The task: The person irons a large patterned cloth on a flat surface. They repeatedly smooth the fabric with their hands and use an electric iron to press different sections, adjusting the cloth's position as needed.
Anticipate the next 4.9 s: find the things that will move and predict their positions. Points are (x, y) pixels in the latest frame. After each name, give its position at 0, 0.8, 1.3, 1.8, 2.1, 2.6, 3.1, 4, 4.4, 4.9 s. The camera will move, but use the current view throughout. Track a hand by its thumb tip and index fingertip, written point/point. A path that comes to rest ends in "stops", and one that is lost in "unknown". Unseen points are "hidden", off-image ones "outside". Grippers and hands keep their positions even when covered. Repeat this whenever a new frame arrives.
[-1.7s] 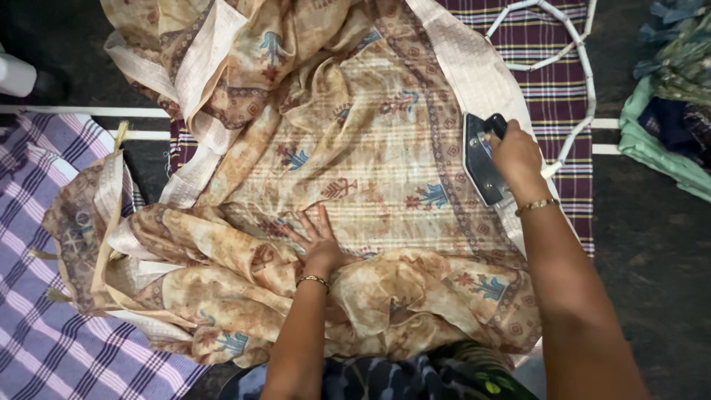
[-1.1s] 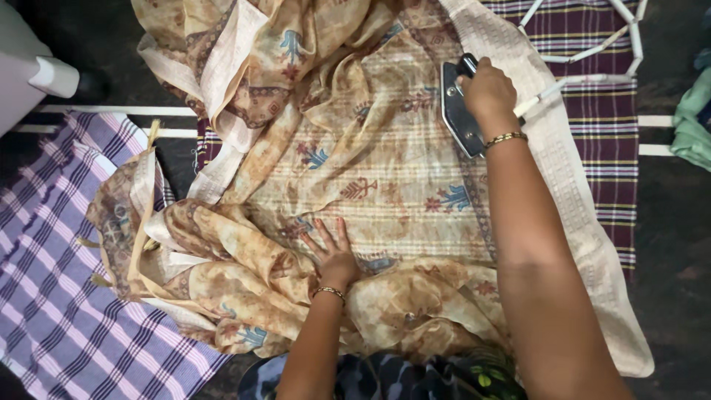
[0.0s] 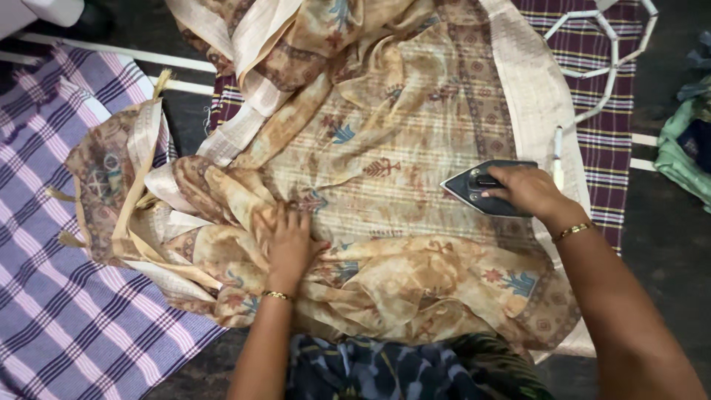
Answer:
black electric iron: (491, 187) (384, 144) (392, 153) (395, 192) (385, 199) (341, 162) (377, 153) (383, 174) (336, 162) (287, 164)
beige patterned saree: (361, 178) (338, 192) (329, 191) (323, 193) (327, 195) (327, 200) (328, 198) (346, 189) (334, 201) (324, 199)
left hand: (329, 244)/(308, 206) (300, 230)/(256, 236) (283, 230)/(268, 224) (312, 237)/(310, 222) (297, 236)/(297, 220) (309, 247)/(272, 205) (305, 233)/(263, 202) (219, 130)/(217, 122) (247, 146)/(241, 119) (234, 215)/(205, 182)
right hand: (486, 194)/(489, 176) (378, 140)/(378, 124) (387, 152)/(388, 132) (398, 210)/(397, 196) (391, 214)/(384, 203) (341, 165)/(338, 148) (373, 142)/(383, 125) (370, 180)/(382, 159) (323, 169)/(333, 147) (273, 169)/(281, 148)

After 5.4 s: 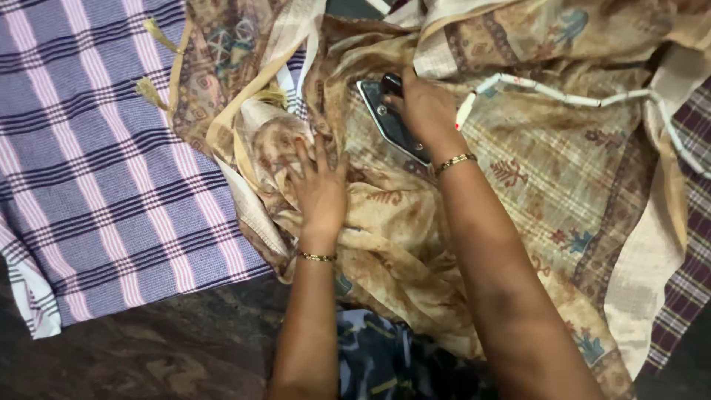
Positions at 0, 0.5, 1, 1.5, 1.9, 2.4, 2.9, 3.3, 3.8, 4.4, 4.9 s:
black electric iron: (394, 119) (382, 138) (391, 117) (393, 152) (399, 157) (415, 120) (424, 138) (388, 136) (394, 113) (460, 190) (525, 214)
beige patterned saree: (417, 200) (412, 198) (411, 196) (416, 201) (415, 205) (414, 191) (422, 190) (409, 192) (408, 192) (411, 201) (433, 190)
left hand: (336, 178)/(343, 155) (322, 173)/(308, 146) (320, 175)/(310, 145) (329, 176)/(324, 142) (334, 181)/(338, 136) (350, 173)/(357, 158) (350, 176)/(350, 169) (349, 176)/(348, 168) (342, 175)/(345, 163) (344, 174)/(340, 161) (346, 176)/(343, 165)
right hand: (385, 104)/(405, 85) (370, 132)/(383, 104) (384, 99)/(405, 59) (384, 154)/(391, 131) (387, 167)/(395, 144) (414, 102)/(432, 86) (416, 131)/(431, 104) (384, 128)/(395, 104) (390, 91)/(414, 78) (451, 208)/(469, 186) (526, 204)/(545, 191)

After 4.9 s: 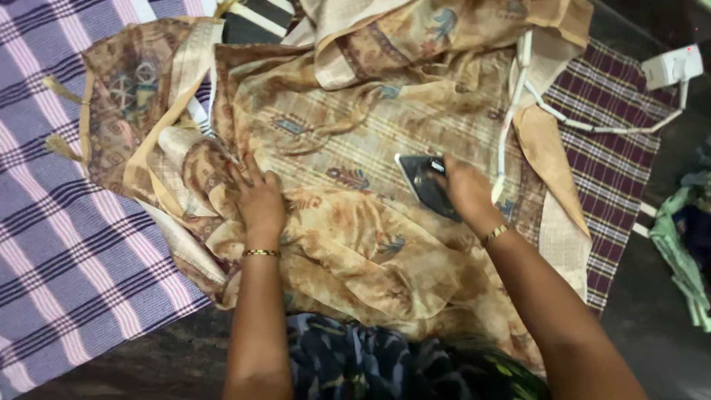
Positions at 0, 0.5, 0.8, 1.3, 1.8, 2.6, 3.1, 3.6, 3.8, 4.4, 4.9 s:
black electric iron: (433, 184) (521, 189) (563, 207) (639, 208) (651, 220) (641, 252) (607, 237) (635, 238) (637, 238) (634, 255) (640, 210)
beige patterned saree: (355, 183) (374, 172) (398, 166) (416, 159) (420, 160) (424, 161) (425, 158) (424, 157) (425, 159) (412, 155) (414, 157)
left hand: (273, 187)/(269, 179) (413, 189)/(411, 166) (471, 222)/(462, 183) (483, 240)/(471, 186) (480, 239)/(469, 185) (469, 252)/(471, 182) (464, 250)/(471, 180) (465, 251)/(468, 181) (477, 220)/(467, 178) (431, 201)/(407, 171) (443, 191)/(446, 182)
right hand: (431, 176)/(444, 161) (487, 168)/(506, 162) (524, 186)/(540, 181) (612, 189)/(631, 191) (633, 202)/(653, 206) (572, 235)/(576, 223) (544, 216)/(552, 214) (608, 218)/(621, 225) (606, 219)/(619, 222) (574, 234)/(578, 226) (583, 181)/(591, 184)

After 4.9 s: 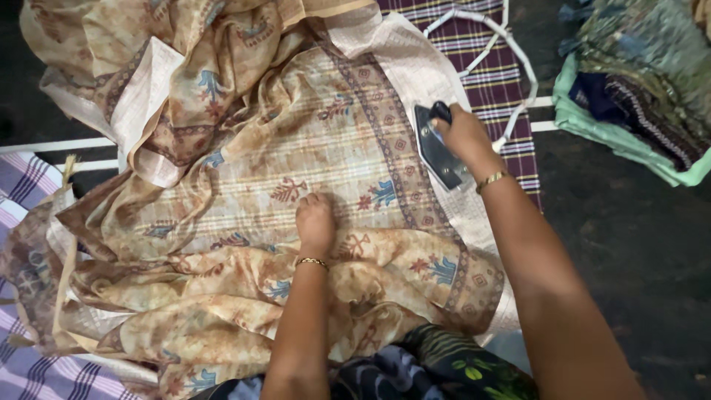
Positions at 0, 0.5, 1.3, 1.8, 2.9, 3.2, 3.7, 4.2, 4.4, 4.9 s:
black electric iron: (441, 144) (425, 139) (487, 133) (536, 133) (512, 174) (512, 174) (512, 174) (512, 174) (512, 174) hidden
beige patterned saree: (272, 202) (276, 203) (282, 197) (279, 200) (280, 228) (289, 239) (317, 236) (300, 240) (288, 234) (278, 226)
left hand: (323, 210)/(320, 201) (318, 205)/(317, 197) (378, 219)/(370, 196) (376, 221)/(374, 210) (444, 282)/(443, 265) (395, 267)/(391, 251) (366, 311)/(366, 306) (277, 269)/(271, 254) (240, 284)/(229, 257) (210, 313)/(209, 314)
right hand: (434, 123)/(450, 116) (410, 129)/(415, 117) (477, 113)/(494, 103) (541, 111)/(562, 104) (392, 221)/(373, 189) (447, 166)/(446, 155) (385, 192)/(369, 174) (321, 194)/(296, 177) (289, 193)/(264, 189) (292, 146)/(279, 123)

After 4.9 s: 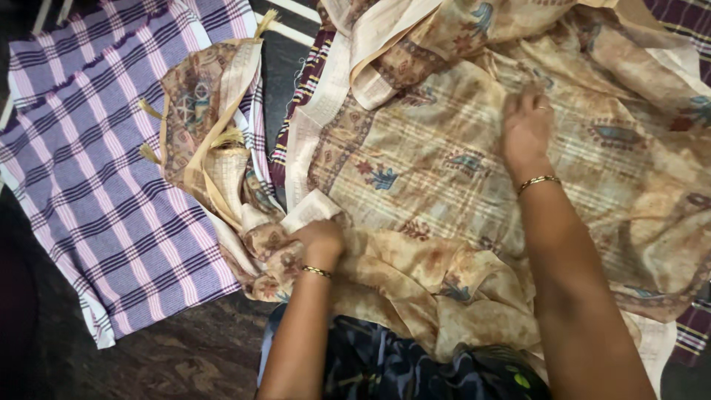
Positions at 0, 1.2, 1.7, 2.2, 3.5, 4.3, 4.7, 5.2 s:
black electric iron: hidden hidden hidden hidden outside (499, 244) (443, 200) (383, 149)
beige patterned saree: (444, 194) (400, 177) (403, 172) (428, 184) (473, 227) (431, 216) (409, 193) (391, 181)
right hand: (509, 125)/(513, 94) (425, 93)/(429, 68) (444, 82)/(449, 57) (474, 166)/(490, 133) outside (500, 221)/(505, 189) (452, 194)/(457, 166) (402, 158)/(404, 134)

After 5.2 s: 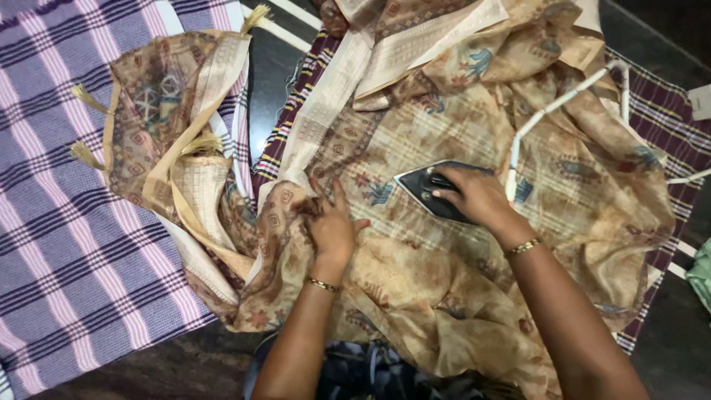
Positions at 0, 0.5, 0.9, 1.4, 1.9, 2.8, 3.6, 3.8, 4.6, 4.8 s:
black electric iron: (444, 191) (419, 177) (407, 165) (363, 136) (366, 159) (322, 112) (327, 109) (332, 111) (431, 182) (442, 190)
beige patterned saree: (417, 217) (418, 214) (421, 207) (402, 193) (402, 195) (391, 187) (402, 189) (404, 191) (396, 201) (395, 201)
left hand: (369, 222)/(332, 178) (359, 222)/(322, 178) (363, 226)/(329, 187) (343, 197)/(337, 177) (322, 188)/(298, 193) (267, 196)/(264, 185) (330, 195)/(315, 170) (331, 199)/(316, 177) (343, 197)/(332, 165) (335, 199)/(333, 169)
right hand: (438, 197)/(439, 172) (414, 191)/(418, 171) (402, 161)/(412, 145) (358, 130)/(370, 115) (362, 154)/(372, 139) (311, 94)/(329, 80) (316, 87)/(334, 76) (321, 91)/(340, 77) (428, 167)/(446, 148) (439, 175)/(456, 159)

